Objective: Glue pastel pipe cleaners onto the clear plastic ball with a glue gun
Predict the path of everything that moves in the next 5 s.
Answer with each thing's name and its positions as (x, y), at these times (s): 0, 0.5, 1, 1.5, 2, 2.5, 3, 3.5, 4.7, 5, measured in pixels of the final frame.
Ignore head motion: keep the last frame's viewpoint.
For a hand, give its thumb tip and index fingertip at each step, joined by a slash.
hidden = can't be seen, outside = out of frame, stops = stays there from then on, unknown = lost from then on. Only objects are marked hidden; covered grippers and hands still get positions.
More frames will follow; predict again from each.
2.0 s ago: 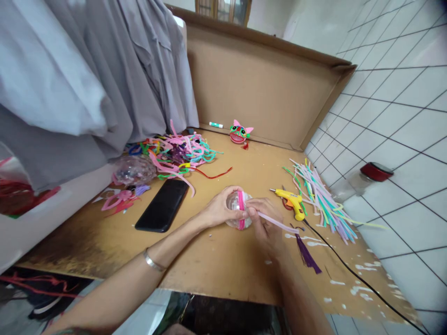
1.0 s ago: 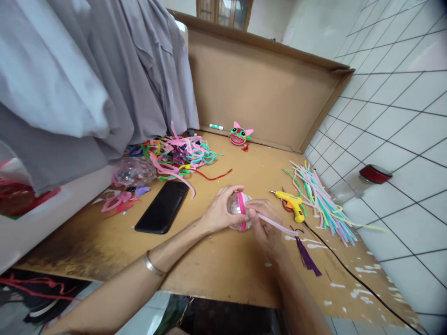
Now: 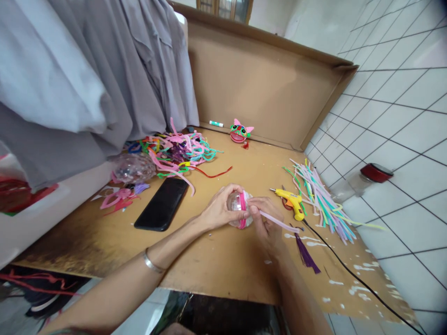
pale pink pipe cleaner: (274, 220) (273, 220) (272, 220) (273, 221) (272, 220) (271, 220) (235, 198) (236, 210) (249, 214) (245, 203)
left hand: (249, 215)/(243, 195) (248, 214)/(244, 196) (249, 213)/(245, 196) (248, 213)/(247, 199) (249, 215)/(247, 200) (247, 234)/(248, 199) (246, 217)/(240, 192) (249, 227)/(243, 197) (247, 225)/(244, 198) (246, 221)/(243, 196)
right hand: (253, 209)/(245, 209) (253, 209)/(245, 209) (253, 209)/(245, 212) (252, 210)/(245, 210) (252, 209)/(244, 210) (253, 209)/(245, 209) (256, 206)/(253, 195) (263, 194)/(252, 195) (263, 195)/(253, 195) (259, 196)/(254, 195)

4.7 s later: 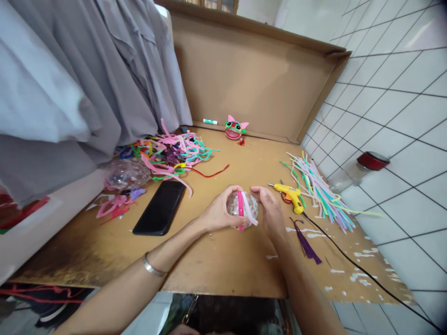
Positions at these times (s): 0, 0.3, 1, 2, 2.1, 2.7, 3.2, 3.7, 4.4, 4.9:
pale pink pipe cleaner: (249, 210) (244, 200) (244, 197) (250, 196) (251, 195) (246, 190) (247, 191) (250, 196) (277, 212) (277, 208)
left hand: (247, 222)/(243, 195) (246, 218)/(241, 193) (246, 216)/(241, 192) (247, 215)/(242, 192) (247, 214)/(241, 191) (246, 211)/(240, 190) (247, 213)/(241, 192) (248, 215)/(241, 192) (250, 224)/(247, 197) (248, 224)/(246, 197)
right hand: (262, 191)/(251, 191) (257, 192)/(253, 191) (259, 192)/(256, 190) (257, 196)/(254, 196) (257, 197)/(253, 197) (257, 195)/(253, 196) (257, 196)/(253, 197) (257, 197)/(254, 195) stops

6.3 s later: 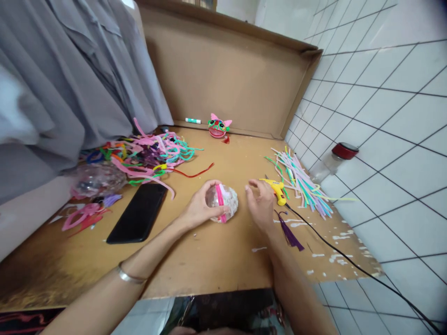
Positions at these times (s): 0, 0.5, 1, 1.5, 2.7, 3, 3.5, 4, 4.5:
pale pink pipe cleaner: (223, 192) (224, 182) (221, 179) (223, 185) stops
yellow glue gun: (277, 189) (273, 184) (274, 174) (256, 177) stops
right hand: (249, 186)/(249, 183) (267, 187)/(282, 191) (268, 179)/(278, 178) (254, 185)/(263, 180) stops

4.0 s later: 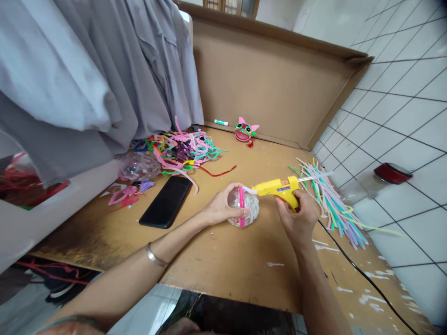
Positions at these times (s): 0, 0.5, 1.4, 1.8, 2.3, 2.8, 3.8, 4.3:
pale pink pipe cleaner: (249, 190) (249, 190) (249, 190) (249, 191) (250, 191) (250, 191) (254, 191) (262, 198)
yellow glue gun: (281, 189) (280, 188) (281, 188) (281, 188) (281, 188) (297, 184) (290, 198) (290, 198)
right hand: (279, 197)/(288, 195) (278, 198)/(287, 194) (278, 197)/(287, 195) (279, 197)/(288, 195) (280, 197)/(288, 195) (289, 190)/(294, 196) (268, 196)/(273, 180) (262, 199)/(254, 198)

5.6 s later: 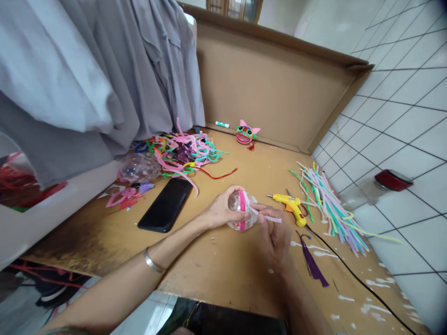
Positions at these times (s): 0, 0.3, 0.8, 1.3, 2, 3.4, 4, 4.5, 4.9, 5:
pale pink pipe cleaner: (261, 215) (260, 216) (257, 217) (255, 220) (255, 222) (257, 221) (258, 220) (262, 219) stops
left hand: (248, 217)/(244, 194) (248, 217)/(244, 194) (250, 217)/(244, 194) (250, 217)/(244, 194) (249, 216)/(244, 192) (250, 215)/(246, 197) (251, 221)/(248, 197) (248, 230)/(250, 197) stops
right hand: (261, 219)/(256, 215) (260, 219)/(255, 217) (256, 220)/(253, 218) (254, 222)/(246, 216) (253, 222)/(246, 218) (254, 221)/(247, 218) (256, 220)/(250, 220) (258, 219)/(251, 216) stops

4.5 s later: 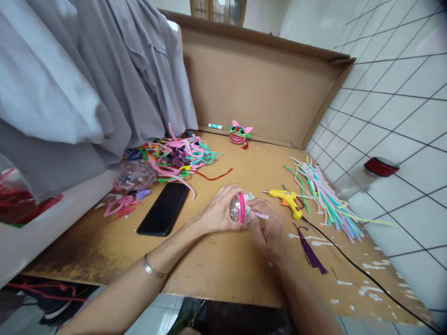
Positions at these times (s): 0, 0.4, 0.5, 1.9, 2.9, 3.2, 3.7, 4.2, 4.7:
pale pink pipe cleaner: (257, 214) (258, 215) (258, 214) (251, 206) (247, 201) (252, 200) (259, 192) (255, 194) (250, 201)
right hand: (253, 214)/(247, 212) (254, 213)/(248, 213) (254, 213)/(248, 213) (251, 211)/(249, 201) (254, 207)/(248, 205) (252, 210)/(242, 205) (256, 208)/(246, 195) (253, 210)/(243, 200) (261, 211)/(250, 207)

